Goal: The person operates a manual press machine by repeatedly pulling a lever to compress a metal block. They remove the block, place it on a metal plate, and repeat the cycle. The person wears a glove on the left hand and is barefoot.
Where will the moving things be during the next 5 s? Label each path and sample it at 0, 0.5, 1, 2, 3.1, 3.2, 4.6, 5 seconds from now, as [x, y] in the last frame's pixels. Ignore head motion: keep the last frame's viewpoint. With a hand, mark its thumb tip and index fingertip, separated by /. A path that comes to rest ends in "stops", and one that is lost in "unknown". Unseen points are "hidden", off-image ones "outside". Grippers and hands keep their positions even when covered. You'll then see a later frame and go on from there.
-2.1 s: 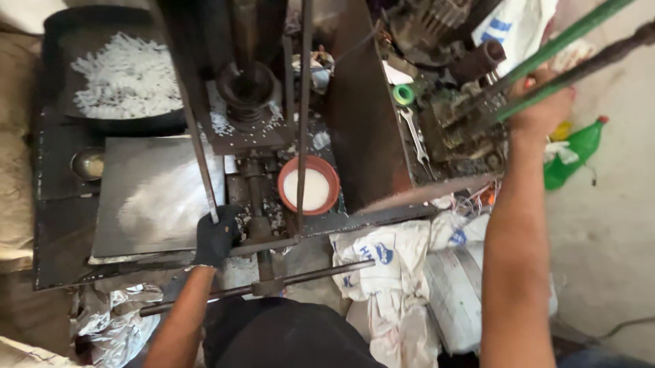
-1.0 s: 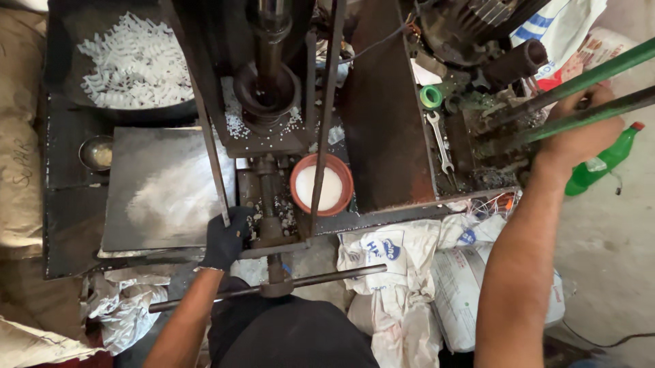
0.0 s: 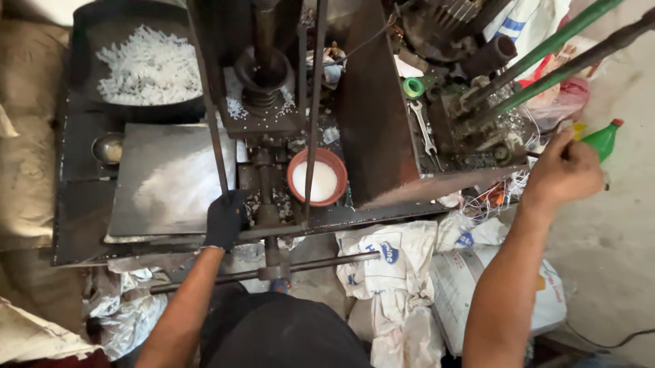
steel T-bar screw handle: [273, 272] [269, 275] [278, 274] [284, 276] [292, 279] stops
flat steel mold end plate: hidden hidden hidden hidden hidden hidden [171, 189] [177, 202]
left hand: [242, 195]/[246, 195] [210, 271]/[205, 255] [202, 295]/[193, 292] [192, 232]/[206, 226] [244, 162]/[239, 151] [242, 161]/[238, 150] [141, 208]/[149, 206] [175, 225]/[168, 202]
right hand: [565, 140]/[559, 156] [541, 159]/[558, 151] [392, 239]/[383, 244] [148, 279]/[153, 275] [285, 158]/[282, 158] [283, 157]/[280, 157] [154, 197]/[191, 165] [162, 217]/[190, 180]

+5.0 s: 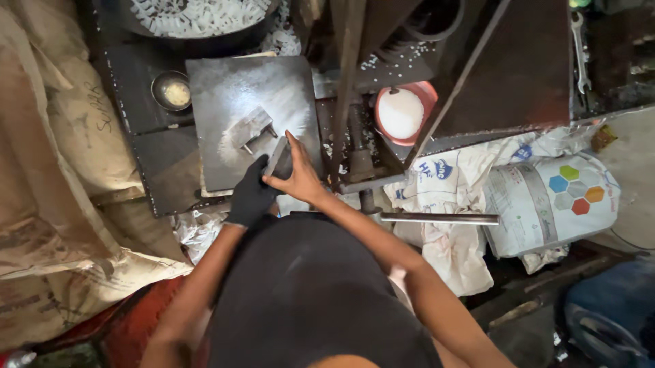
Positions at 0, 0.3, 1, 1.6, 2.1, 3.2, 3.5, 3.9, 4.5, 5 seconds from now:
steel mold block with two guide pins: [250, 129] [250, 129] [249, 134] [248, 138] [266, 132] [255, 135] [256, 125] [257, 127] [256, 134] [250, 134]
flat steel mold end plate: [276, 157] [294, 120] hidden hidden hidden hidden hidden hidden hidden hidden
steel mold insert with a row of core pins: hidden hidden hidden hidden hidden hidden [244, 107] [246, 110] [235, 123] [236, 125]
white molded plastic piece: hidden hidden hidden hidden hidden hidden hidden [266, 137] [249, 37] hidden
left hand: [278, 182]/[263, 155] [298, 129]/[291, 119] [306, 93]/[298, 91] [263, 157]/[241, 114] [271, 139]/[274, 106] [249, 124]/[240, 98] [237, 103]/[239, 107] [234, 100]/[235, 106] [250, 157]/[219, 124] [256, 142]/[232, 128]
right hand: [268, 176]/[289, 133] [348, 162]/[347, 156] [370, 145]/[372, 143] [368, 144]/[371, 143] [371, 145]/[374, 143] [308, 171]/[304, 168] [259, 135]/[261, 140] [274, 141]/[270, 144] [273, 70]/[265, 62] [255, 114]/[242, 103]

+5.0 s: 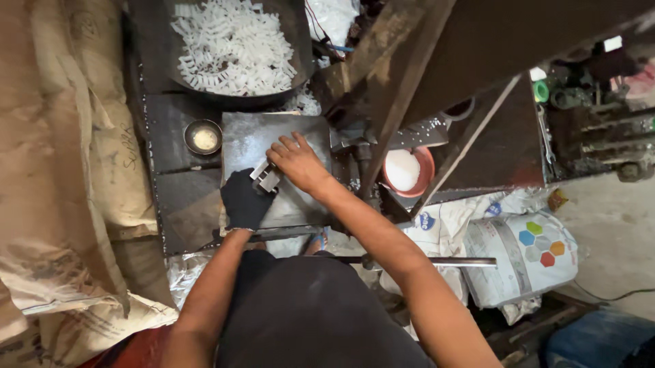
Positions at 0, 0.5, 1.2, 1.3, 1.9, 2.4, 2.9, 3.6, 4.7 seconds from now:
steel T-bar screw handle: [372, 261] [372, 261] [372, 261] [372, 261] [372, 261] [372, 261] [372, 261] [372, 261] [357, 259]
steel mold block with two guide pins: [269, 180] [258, 177] [266, 177] [266, 177] [266, 177] [285, 166] [335, 134] hidden hidden
flat steel mold end plate: hidden hidden hidden hidden [295, 185] [293, 175] [345, 136] hidden hidden
left hand: [275, 187]/[256, 173] [263, 191]/[243, 189] [335, 155]/[330, 148] [333, 162]/[329, 151] [255, 199]/[246, 187] [291, 186]/[272, 163] [335, 151]/[325, 125] [359, 141]/[349, 124] [302, 257]/[309, 253]
right hand: [279, 162]/[269, 152] [280, 176]/[269, 158] [381, 198]/[383, 198] [381, 201]/[381, 200] [289, 189]/[304, 170] [320, 199]/[315, 193] [389, 192]/[392, 189] [386, 186]/[387, 196] [391, 241]/[369, 239]

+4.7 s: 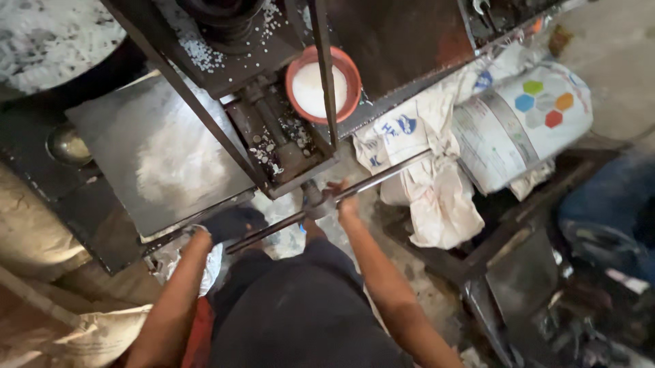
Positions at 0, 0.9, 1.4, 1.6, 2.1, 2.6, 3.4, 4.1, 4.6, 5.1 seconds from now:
steel T-bar screw handle: [318, 205] [326, 200] [320, 203] [320, 203] [320, 203] [320, 203] [320, 203] [320, 203] [325, 201] [326, 194]
left hand: [252, 227]/[261, 220] [264, 215]/[263, 212] [267, 138]/[270, 139] [260, 143]/[265, 144] [255, 146]/[263, 146] [260, 145]/[270, 146] [259, 145]/[268, 144] [269, 198]/[254, 185] [257, 247]/[249, 244] [257, 238]/[250, 236]
right hand: [346, 175]/[327, 179] [434, 115]/[419, 139] [539, 45]/[551, 31] outside outside outside outside outside [434, 115]/[421, 121] [439, 120]/[430, 138]

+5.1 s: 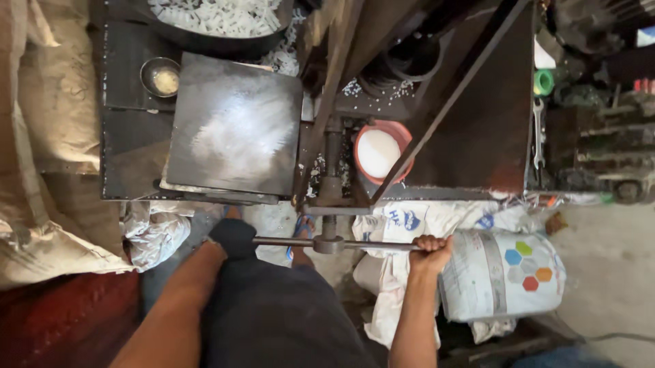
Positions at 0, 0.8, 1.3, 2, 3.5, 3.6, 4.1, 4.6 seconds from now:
flat steel mold end plate: hidden hidden hidden hidden [245, 138] [248, 140] [242, 154] [258, 156]
left hand: [253, 249]/[246, 244] [223, 168]/[230, 167] [278, 146]/[275, 138] [294, 129]/[280, 110] [245, 144]/[220, 118] [238, 142]/[222, 125] [197, 180]/[203, 173] [259, 166]/[254, 152]
right hand: [455, 235]/[442, 246] [214, 230]/[219, 232] [358, 139]/[353, 144] [344, 124]/[343, 122] [364, 149]/[367, 146] [333, 169]/[335, 165] [222, 162]/[263, 133] [265, 188]/[273, 173]

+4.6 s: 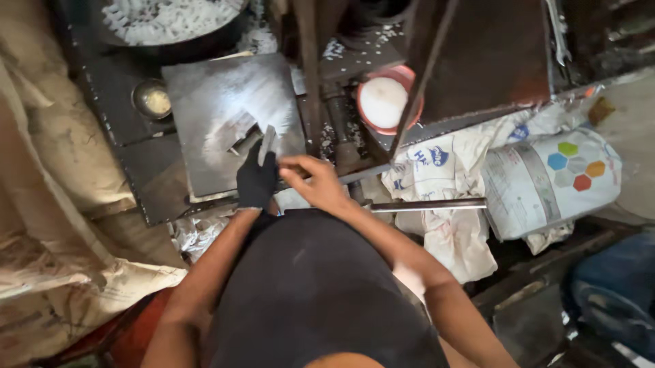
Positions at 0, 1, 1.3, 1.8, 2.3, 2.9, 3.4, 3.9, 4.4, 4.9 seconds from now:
steel mold block with two guide pins: [233, 133] [232, 138] [228, 144] [257, 133] [265, 149] [232, 141] [234, 141] [237, 145] [218, 150] [214, 145]
steel mold insert with a row of core pins: hidden hidden hidden hidden hidden hidden [220, 121] [216, 137] [201, 142] [206, 140]
white molded plastic piece: hidden hidden hidden hidden hidden hidden [256, 153] [236, 53] hidden hidden
left hand: [271, 155]/[261, 142] [244, 155]/[231, 117] [246, 167]/[220, 126] [261, 159]/[251, 118] [261, 170]/[264, 125] [221, 117]/[217, 113] [218, 125]/[218, 119] [233, 172]/[205, 144] [241, 155]/[207, 138] [240, 169]/[229, 171]
right hand: [285, 175]/[287, 158] [357, 138]/[358, 127] [353, 134]/[357, 134] [352, 134]/[356, 135] [353, 142]/[356, 139] [244, 147]/[247, 150] [269, 157]/[266, 159] [255, 81]/[250, 83] [236, 129]/[216, 120] [249, 166]/[241, 155]

